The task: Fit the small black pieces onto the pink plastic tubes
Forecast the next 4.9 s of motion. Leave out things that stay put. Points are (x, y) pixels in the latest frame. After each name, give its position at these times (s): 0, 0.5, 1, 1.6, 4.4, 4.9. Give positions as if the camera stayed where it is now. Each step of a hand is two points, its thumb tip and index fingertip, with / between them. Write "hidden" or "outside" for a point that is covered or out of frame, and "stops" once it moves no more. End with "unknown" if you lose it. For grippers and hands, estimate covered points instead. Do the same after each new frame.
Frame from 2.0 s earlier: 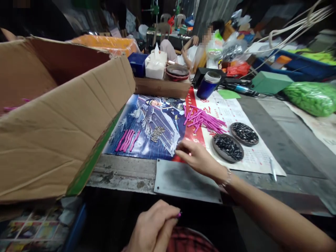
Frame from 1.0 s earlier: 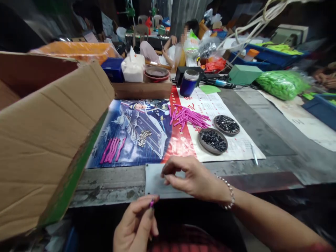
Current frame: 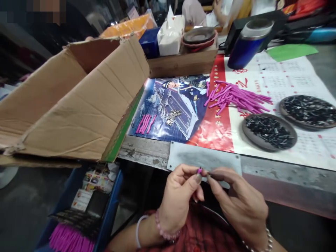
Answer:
pink plastic tube: (200, 172) (194, 174) (190, 181) (192, 185) hidden hidden
left hand: (201, 172)/(201, 173) (194, 178)/(196, 176) (187, 186)/(194, 188) (189, 194)/(193, 193) (193, 181)/(199, 190) (195, 192)/(201, 192)
right hand: (210, 175)/(210, 177) (198, 177)/(197, 177) (195, 182)/(199, 183) (196, 185)/(200, 184) (200, 178)/(195, 185) (201, 182)/(200, 195)

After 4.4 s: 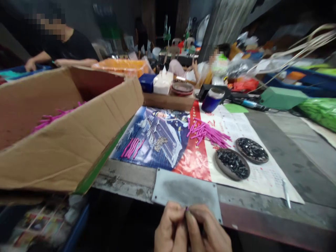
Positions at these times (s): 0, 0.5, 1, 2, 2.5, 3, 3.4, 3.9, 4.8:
pink plastic tube: hidden hidden (183, 210) (186, 200) (185, 204) (183, 206) (178, 202) (182, 200) (188, 209)
left hand: (184, 212)/(190, 224) (186, 226)/(191, 225) (180, 219)/(184, 219) (187, 202)/(187, 203) (186, 204)/(186, 205) (185, 207)/(184, 205) (181, 202)/(180, 201) (182, 201)/(182, 202) (184, 212)/(189, 212)
right hand: (191, 209)/(186, 217) (191, 213)/(190, 230) (184, 210)/(182, 217) (191, 205)/(191, 205) (195, 205)/(194, 203) unknown

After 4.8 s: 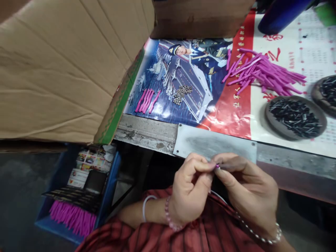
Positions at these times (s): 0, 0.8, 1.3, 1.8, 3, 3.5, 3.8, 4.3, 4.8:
pink plastic tube: (217, 167) (224, 169) (205, 149) (187, 145) (201, 171) (219, 166) (219, 161) (219, 159) (227, 166)
left hand: (211, 169)/(218, 170) (216, 175)/(225, 175) (205, 151)/(205, 150) (190, 148)/(186, 147) (209, 180)/(202, 167) (229, 173)/(219, 161) (227, 165)/(219, 158) (222, 162)/(217, 159) (223, 170)/(227, 171)
right hand: (214, 167)/(220, 173) (221, 170)/(223, 172) (224, 150)/(220, 148) (218, 173)/(210, 163) unknown

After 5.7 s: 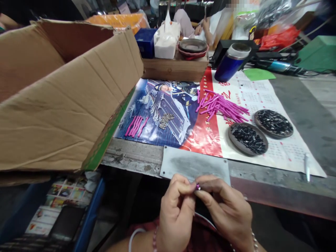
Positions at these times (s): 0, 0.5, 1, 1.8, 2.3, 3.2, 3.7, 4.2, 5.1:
pink plastic tube: (197, 187) (199, 187) (199, 185) (199, 181) (199, 180) (199, 188) (200, 181) (192, 180) hidden
small black metal-tipped piece: (200, 189) (202, 188) (202, 186) (202, 183) (202, 182) (204, 190) (203, 183) (195, 182) hidden
left hand: (191, 194)/(197, 197) (192, 193)/(197, 200) (195, 193)/(200, 199) (191, 186)/(198, 185) (192, 186)/(198, 187) (193, 196)/(201, 196) (192, 188)/(199, 189) (186, 187)/(192, 188) (192, 190)/(196, 199)
right hand: (199, 189)/(200, 194) (201, 188)/(199, 193) (201, 186)/(197, 195) (202, 185)/(195, 180) (200, 181)/(199, 182) (201, 190)/(199, 192) (203, 184)/(199, 180) (196, 183)/(191, 181) (203, 181)/(197, 190)

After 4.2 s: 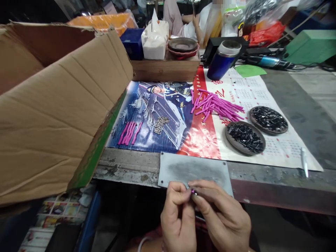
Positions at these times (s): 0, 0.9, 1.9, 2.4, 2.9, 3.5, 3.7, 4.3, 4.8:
pink plastic tube: (193, 192) hidden (201, 200) (208, 204) (221, 224) (210, 227) (212, 228) (214, 230) (216, 229)
small black metal-tipped piece: (195, 194) hidden hidden (211, 207) (223, 225) hidden hidden hidden hidden
left hand: (186, 199)/(193, 201) (193, 202)/(198, 213) (196, 207)/(201, 212) (202, 210)/(208, 213) (211, 225)/(221, 224) (202, 230)/(210, 245) (203, 232)/(211, 249) (209, 237)/(216, 251) (212, 236)/(218, 250)
right hand: (197, 194)/(191, 194) (204, 193)/(198, 203) (205, 206)/(205, 224) (223, 209)/(219, 224) (235, 194)/(265, 177) (219, 221)/(223, 234) (221, 221)/(229, 238) (216, 219)/(232, 241) (216, 217)/(235, 237)

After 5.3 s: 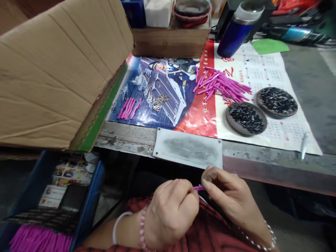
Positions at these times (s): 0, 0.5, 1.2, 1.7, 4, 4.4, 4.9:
pink plastic tube: (198, 188) (195, 187) (193, 183) (191, 180) (185, 176) hidden hidden
small black metal-tipped piece: hidden hidden hidden (193, 181) (187, 177) hidden hidden
left hand: (192, 192)/(196, 204) (192, 191)/(195, 201) (188, 190)/(195, 188) (188, 181)/(192, 182) (176, 173)/(180, 179) (157, 145)/(167, 147) (167, 143)/(174, 148)
right hand: (202, 178)/(209, 192) (201, 184)/(206, 194) (197, 181)/(205, 194) (186, 185)/(190, 190) (217, 153)/(200, 174) (206, 172)/(206, 180) (214, 178)/(217, 189)

